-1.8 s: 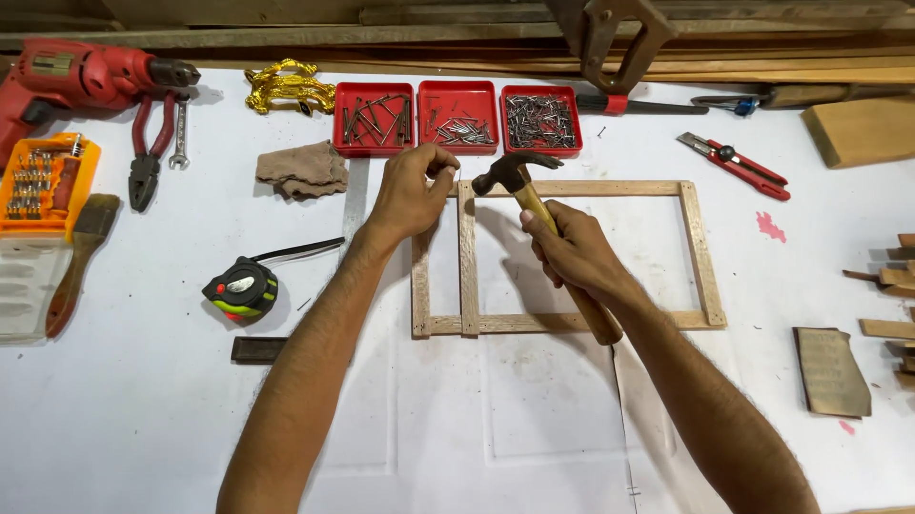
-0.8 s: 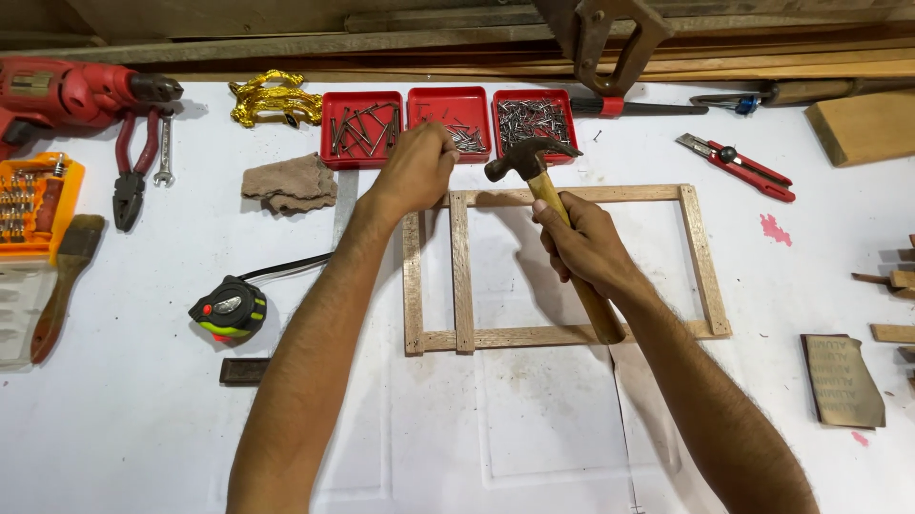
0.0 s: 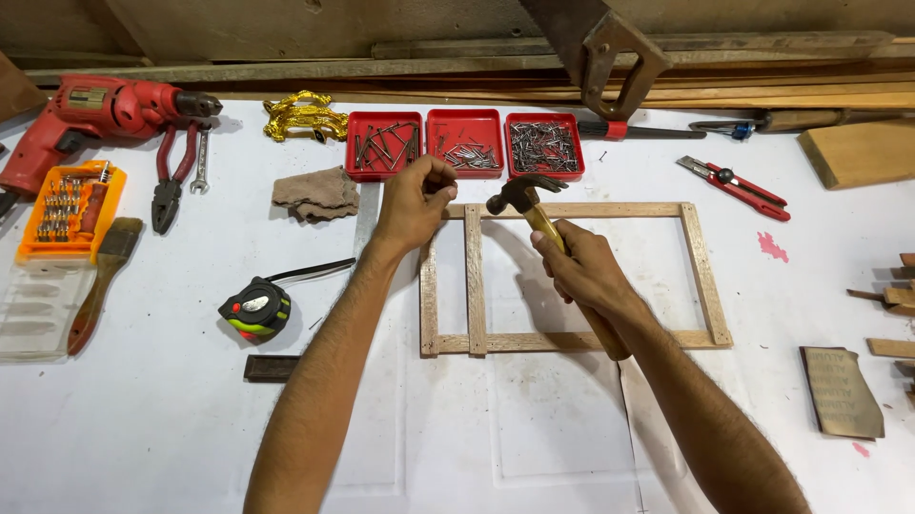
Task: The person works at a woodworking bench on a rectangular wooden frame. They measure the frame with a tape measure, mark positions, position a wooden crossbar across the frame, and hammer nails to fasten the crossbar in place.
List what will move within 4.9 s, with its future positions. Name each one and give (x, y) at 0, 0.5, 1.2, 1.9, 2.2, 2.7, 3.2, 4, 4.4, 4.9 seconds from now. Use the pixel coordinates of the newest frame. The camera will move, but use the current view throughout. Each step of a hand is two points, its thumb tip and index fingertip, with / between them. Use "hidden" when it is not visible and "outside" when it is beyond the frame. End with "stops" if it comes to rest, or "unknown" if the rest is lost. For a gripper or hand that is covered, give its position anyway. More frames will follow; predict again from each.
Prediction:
claw hammer with wooden handle: (558, 250) (560, 250) (558, 251) (541, 256) (545, 254) (545, 254) (530, 252) (549, 234) (534, 245) (531, 242)
small nail: (453, 186) (471, 206) stops
left hand: (455, 188)/(453, 178) (468, 206)/(468, 198) (470, 209)/(470, 201) (468, 212)/(458, 192) (470, 212)/(461, 192) (472, 209)/(462, 193) (467, 207)/(456, 190) (485, 248)/(458, 202) stops
right hand: (536, 235)/(546, 258) (540, 234)/(550, 258) (537, 236)/(546, 260) (511, 237)/(522, 241) (521, 234)/(530, 248) (521, 234)/(530, 249) (504, 235)/(518, 239) (526, 220)/(539, 237) (513, 227)/(521, 240) (512, 223)/(519, 236)

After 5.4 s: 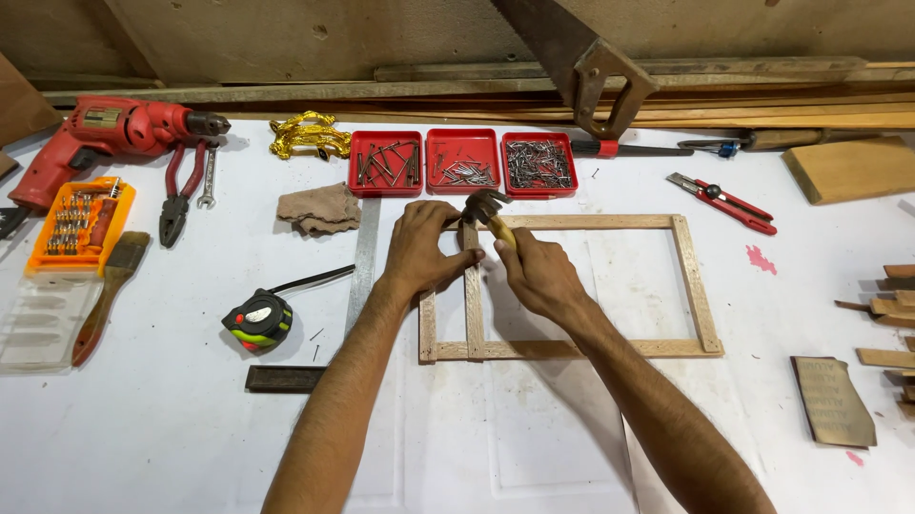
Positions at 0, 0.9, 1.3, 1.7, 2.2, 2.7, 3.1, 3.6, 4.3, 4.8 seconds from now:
claw hammer with wooden handle: (520, 258) (764, 336) (782, 391) (791, 431) stops
folded piece of sandpaper: (833, 401) (833, 401) (833, 401) (824, 391) (837, 377) (781, 348) (539, 349) (474, 325) (465, 283) (467, 323)
left hand: (484, 258)/(456, 217) (734, 320)/(724, 275) (764, 353)/(769, 334) (766, 374)/(769, 351) (797, 382)/(803, 359) (738, 361)/(746, 306) (511, 339)/(509, 327) (460, 341)/(465, 318) (438, 308)/(450, 293) (444, 335)/(455, 318)
right hand: (501, 243)/(510, 249) (754, 334)/(762, 328) (781, 385)/(796, 391) (808, 388)/(846, 383) (831, 400)/(837, 391) (777, 357)/(778, 337) (547, 342)/(531, 329) (503, 341)/(473, 324) (508, 305)/(471, 285) (502, 344)/(472, 322)

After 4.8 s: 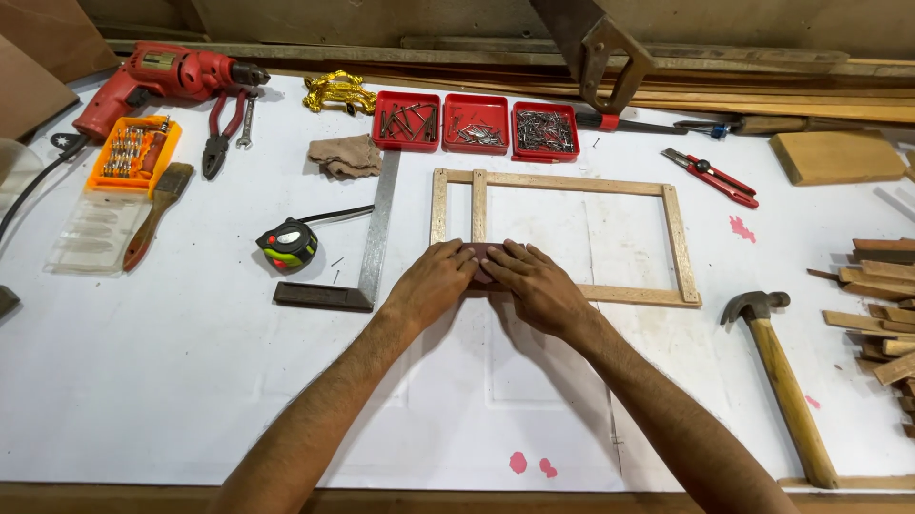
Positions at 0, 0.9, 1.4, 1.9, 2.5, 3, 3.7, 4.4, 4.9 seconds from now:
folded piece of sandpaper: (480, 261) (482, 227) (481, 246) (486, 192) (484, 253) (484, 198) (483, 238) (470, 252) (205, 307)
left hand: (457, 274)/(468, 260) (455, 248)/(466, 234) (459, 266)/(466, 258) (478, 211)/(474, 207) (462, 273)/(473, 256) (475, 220)/(475, 212) (467, 255)/(469, 249) (443, 216)/(433, 211) (176, 290)/(152, 280)
right hand: (511, 285)/(485, 261) (499, 264)/(484, 227) (495, 282)/(485, 253) (520, 216)/(489, 200) (517, 274)/(491, 256) (521, 223)/(490, 208) (499, 271)/(487, 243) (511, 225)/(501, 234) (238, 284)/(244, 273)

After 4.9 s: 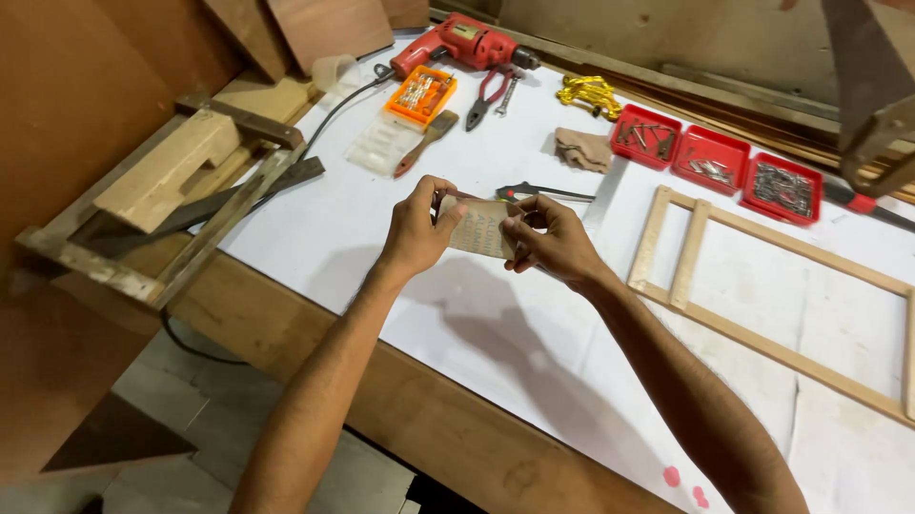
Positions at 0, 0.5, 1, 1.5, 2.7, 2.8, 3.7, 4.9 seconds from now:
folded piece of sandpaper: (479, 227) (414, 219) (426, 224) (415, 225) stops
steel try square with dark handle: (602, 203) (602, 203) (602, 203) (602, 203) (602, 203) (602, 203) (602, 203) (667, 203)
left hand: (464, 206)/(450, 192) (406, 219)/(383, 188) (414, 226)/(397, 189) (543, 218)/(543, 185) (668, 317)/(658, 297) (669, 317)/(658, 298) (666, 319)/(657, 298) (570, 309)/(569, 286)
right hand: (508, 220)/(507, 215) (434, 215)/(445, 206) (447, 226)/(458, 203) (574, 234)/(587, 213) (697, 335)/(691, 313) (696, 335)/(690, 313) (695, 335)/(692, 315) (593, 317)/(581, 267)

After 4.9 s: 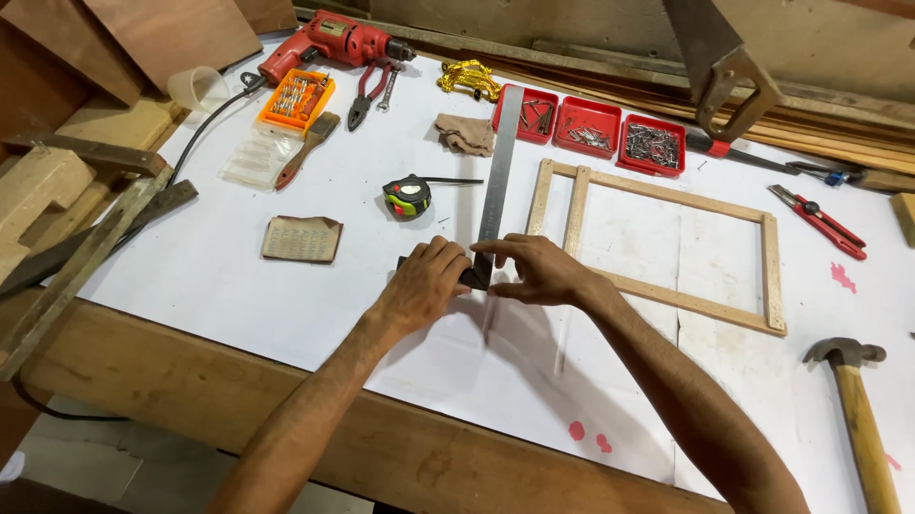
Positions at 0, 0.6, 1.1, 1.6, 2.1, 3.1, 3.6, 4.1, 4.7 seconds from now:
steel try square with dark handle: (499, 174) (637, 218) (713, 270) (706, 286) (680, 296) (677, 297) stops
left hand: (470, 290)/(465, 268) (575, 231)/(586, 243) (601, 224)/(609, 253) (603, 232)/(592, 231) (573, 283)/(570, 252) stops
right hand: (492, 293)/(473, 247) (621, 247)/(625, 198) (655, 257)/(640, 241) (634, 266)/(631, 256) (612, 267)/(611, 263) stops

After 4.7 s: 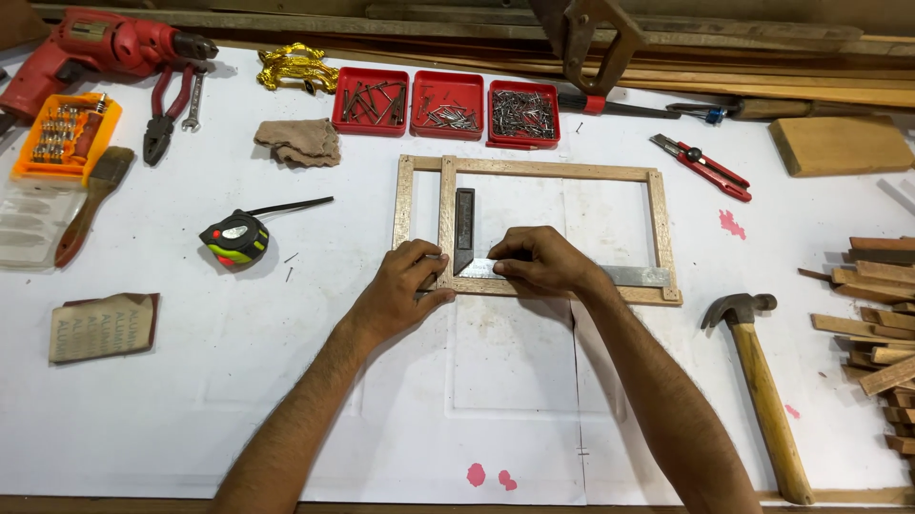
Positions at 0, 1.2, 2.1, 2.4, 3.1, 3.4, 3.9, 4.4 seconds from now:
steel try square with dark handle: (569, 273) (273, 206) (184, 243) stops
left hand: (455, 301)/(447, 265) (83, 347)/(36, 320) (88, 344)/(50, 328) (199, 293)/(173, 271) (435, 288)/(431, 263) (441, 293)/(440, 279) (442, 297)/(439, 283) (479, 280)/(475, 261)
right hand: (495, 268)/(489, 260) (186, 322)/(180, 322) (165, 282)/(146, 282) (260, 255)/(244, 250) (479, 289)/(470, 267) (483, 295)/(466, 276) (481, 294)/(462, 278) (542, 282)/(534, 259)

